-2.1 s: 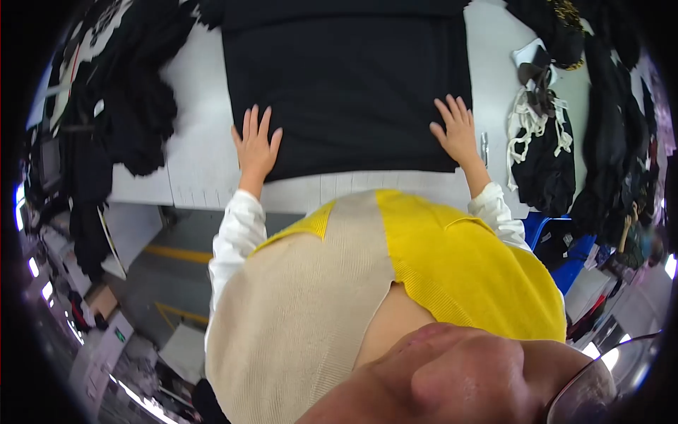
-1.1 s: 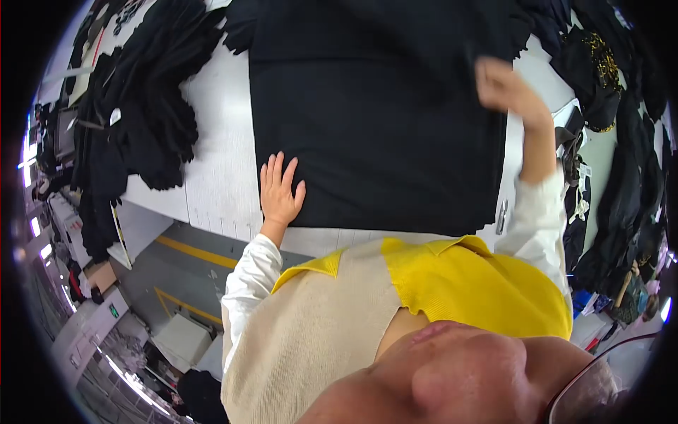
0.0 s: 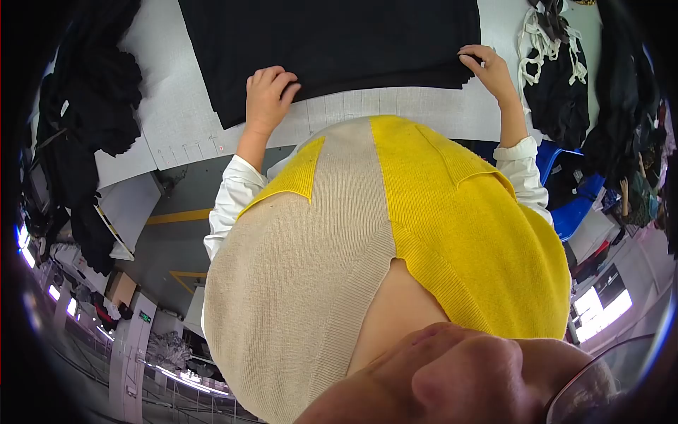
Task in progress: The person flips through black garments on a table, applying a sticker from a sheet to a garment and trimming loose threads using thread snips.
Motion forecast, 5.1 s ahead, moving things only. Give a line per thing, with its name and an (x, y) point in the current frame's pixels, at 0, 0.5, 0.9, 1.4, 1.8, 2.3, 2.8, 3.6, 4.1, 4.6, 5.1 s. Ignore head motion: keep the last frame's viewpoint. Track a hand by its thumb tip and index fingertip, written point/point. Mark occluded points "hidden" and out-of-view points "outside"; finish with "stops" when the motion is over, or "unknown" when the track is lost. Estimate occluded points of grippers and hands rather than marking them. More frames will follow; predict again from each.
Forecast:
metal thread snips: (493, 66) (493, 66) (493, 66) (493, 66) (493, 66) (493, 66) (493, 66) (493, 66) (490, 59) (513, 42) (315, 12)
black T-shirt: (339, 37) (339, 40) (339, 34) (341, 16) (344, 12) (341, 2) (325, 6) (342, 9) (341, 16) (334, 19) outside
left hand: (298, 89)/(293, 76) (300, 85)/(298, 78) (300, 73)/(295, 68) (219, 66)/(213, 58) (188, 79)/(193, 68) (182, 49)/(211, 28) (186, 49)/(216, 34) (220, 55)/(219, 50) (243, 43)/(239, 35) (251, 41)/(250, 36) (275, 30)/(273, 24)
right hand: (465, 59)/(463, 54) (463, 57)/(462, 51) (461, 43)/(466, 39) (491, 41)/(492, 29) (494, 19)/(481, 8) outside (476, 1)/outside (505, 46)/(511, 39) (487, 66)/(495, 69) (513, 40)/(514, 32) (294, 27)/(300, 19)

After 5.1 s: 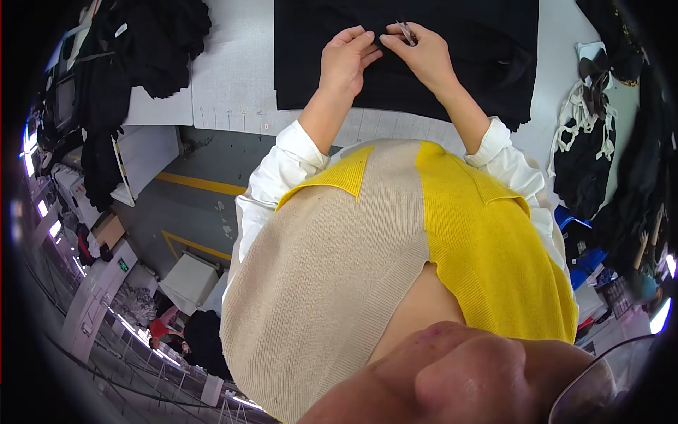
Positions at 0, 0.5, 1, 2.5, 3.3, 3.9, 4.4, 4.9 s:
metal thread snips: (407, 33) (422, 43) (414, 59) (382, 71) (566, 84) (541, 67) (558, 92) (546, 131)
black T-shirt: (413, 21) (411, 26) (407, 29) (404, 33) (422, 29) (431, 17) (431, 35) (432, 40)
left hand: (368, 35)/(366, 29) (385, 33)/(382, 28) (375, 39)/(372, 33) (364, 68)/(355, 55) (287, 127)/(281, 122) (401, 27)/(390, 17) (256, 85)/(257, 72) (273, 99)/(277, 89)
right hand: (387, 39)/(391, 34) (405, 40)/(413, 34) (396, 55)/(399, 50) (370, 60)/(373, 79) (557, 79)/(551, 78) (526, 64)/(524, 64) (543, 89)/(544, 81) (538, 127)/(539, 116)

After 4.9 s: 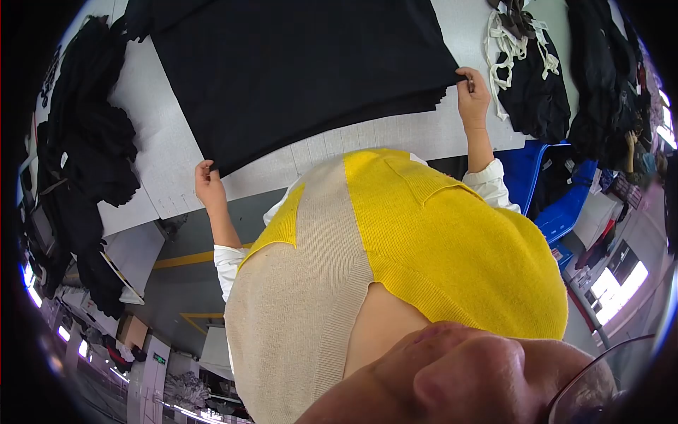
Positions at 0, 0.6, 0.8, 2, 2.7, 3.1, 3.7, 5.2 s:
metal thread snips: (470, 83) (409, 12) (416, 8) outside (427, 45) (461, 66) (461, 64) (453, 17)
black T-shirt: (307, 58) (277, 29) (277, 29) (277, 29) hidden hidden hidden hidden
black T-shirt: hidden outside outside outside (308, 67) (307, 77) (306, 82) (307, 43)
left hand: (210, 172)/(208, 162) (235, 113)/(220, 96) (235, 110)/(216, 93) (227, 113)/(213, 96) (224, 136)/(220, 135) (214, 138)/(204, 137) (302, 130)/(298, 122) (190, 90)/(187, 83)
right hand: (462, 81)/(458, 70) (409, 19)/(410, 9) (413, 11)/(413, 3) outside (422, 50)/(428, 51) (449, 69)/(449, 63) (448, 68)/(447, 60) (442, 26)/(435, 27)

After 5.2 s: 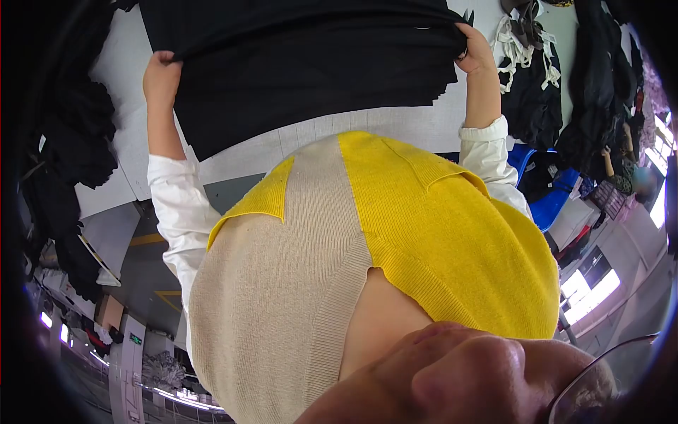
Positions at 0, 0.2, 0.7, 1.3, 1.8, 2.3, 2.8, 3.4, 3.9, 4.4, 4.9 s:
metal thread snips: (468, 18) (466, 15) (461, 7) (471, 20) (480, 30) (480, 61) (463, 78) (473, 77) (476, 82) (479, 87) (482, 92)
black T-shirt: (307, 21) (311, 19) (306, 13) (302, 7) (300, 25) (293, 40) (299, 36) (302, 27) (300, 9) (297, 23) (304, 14)
left hand: (175, 64)/(173, 57) (196, 73)/(187, 57) (415, 19)/(412, 11) (388, 10)/(386, 17) (198, 78)/(184, 75) (170, 137)/(164, 127) (194, 161)/(188, 161) (185, 147)/(179, 148) (184, 134)/(177, 132) (195, 153)/(194, 142) (198, 133)/(192, 129)
right hand: (456, 25)/(447, 23) (453, 20)/(442, 20) (452, 15)/(437, 15) (448, 15)/(436, 19) (460, 31)/(463, 29) (465, 71)/(464, 61) (456, 82)/(459, 72) (462, 81)/(462, 72) (457, 67)/(456, 56) (464, 84)/(460, 74) (469, 93)/(463, 95)

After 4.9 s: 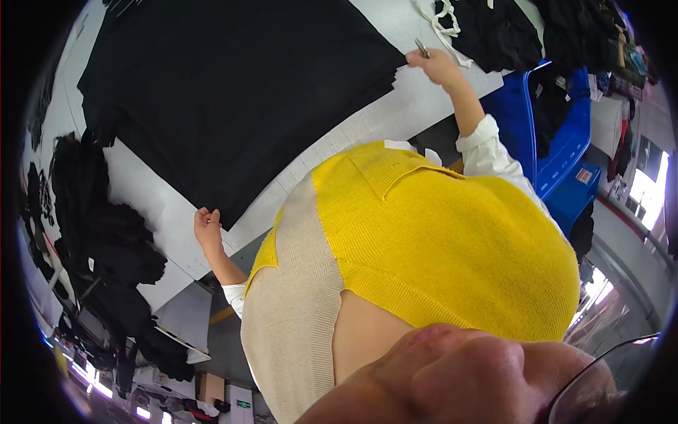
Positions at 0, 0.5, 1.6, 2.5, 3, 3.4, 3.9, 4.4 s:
metal thread snips: (422, 49) (399, 76) hidden outside outside outside outside outside
black T-shirt: (233, 85) (233, 79) (220, 56) (202, 47) (210, 48) (207, 44) (211, 40) (192, 45)
left hand: (214, 210)/(209, 209) (212, 211)/(206, 209) (118, 109)/(122, 119) (98, 65)/(91, 62) (99, 46)/(96, 47) (100, 42)/(96, 44) (105, 41)/(98, 43) (177, 114)/(159, 104)
right hand: (409, 58)/(410, 62) (395, 72)/(399, 71) outside outside outside outside outside outside

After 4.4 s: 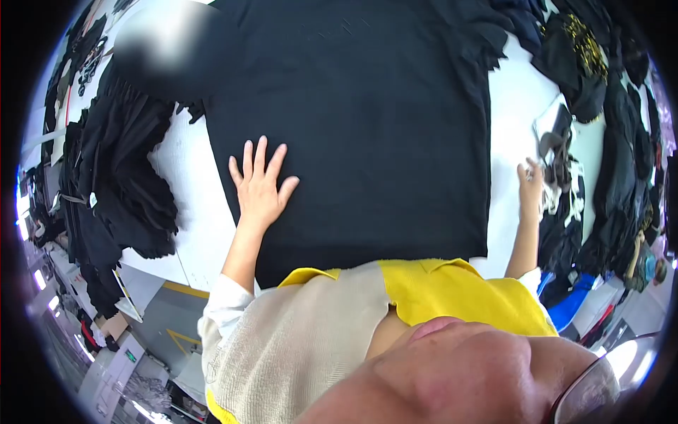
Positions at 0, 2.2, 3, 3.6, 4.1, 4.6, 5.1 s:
metal thread snips: (530, 171) hidden hidden hidden (520, 223) stops
black T-shirt: (355, 117) (312, 209) (331, 233) (338, 225) (362, 207) (356, 150) (362, 161)
stack of black T-shirts: (355, 148) (321, 152) (341, 188) (349, 188) (334, 166) (304, 132) (304, 138)
left hand: (294, 176)/(282, 148) (482, 276)/(476, 266) (263, 240)/(241, 231) (274, 276)/(261, 266) (354, 273)/(354, 257) (385, 232)/(390, 209) (390, 232)/(392, 207)
right hand: (521, 170)/(527, 162) (354, 228)/(344, 200) (451, 181)/(445, 175) (418, 155)/(427, 149) (487, 211)/(453, 209) (427, 218)/(427, 197) (446, 234)/(432, 226)

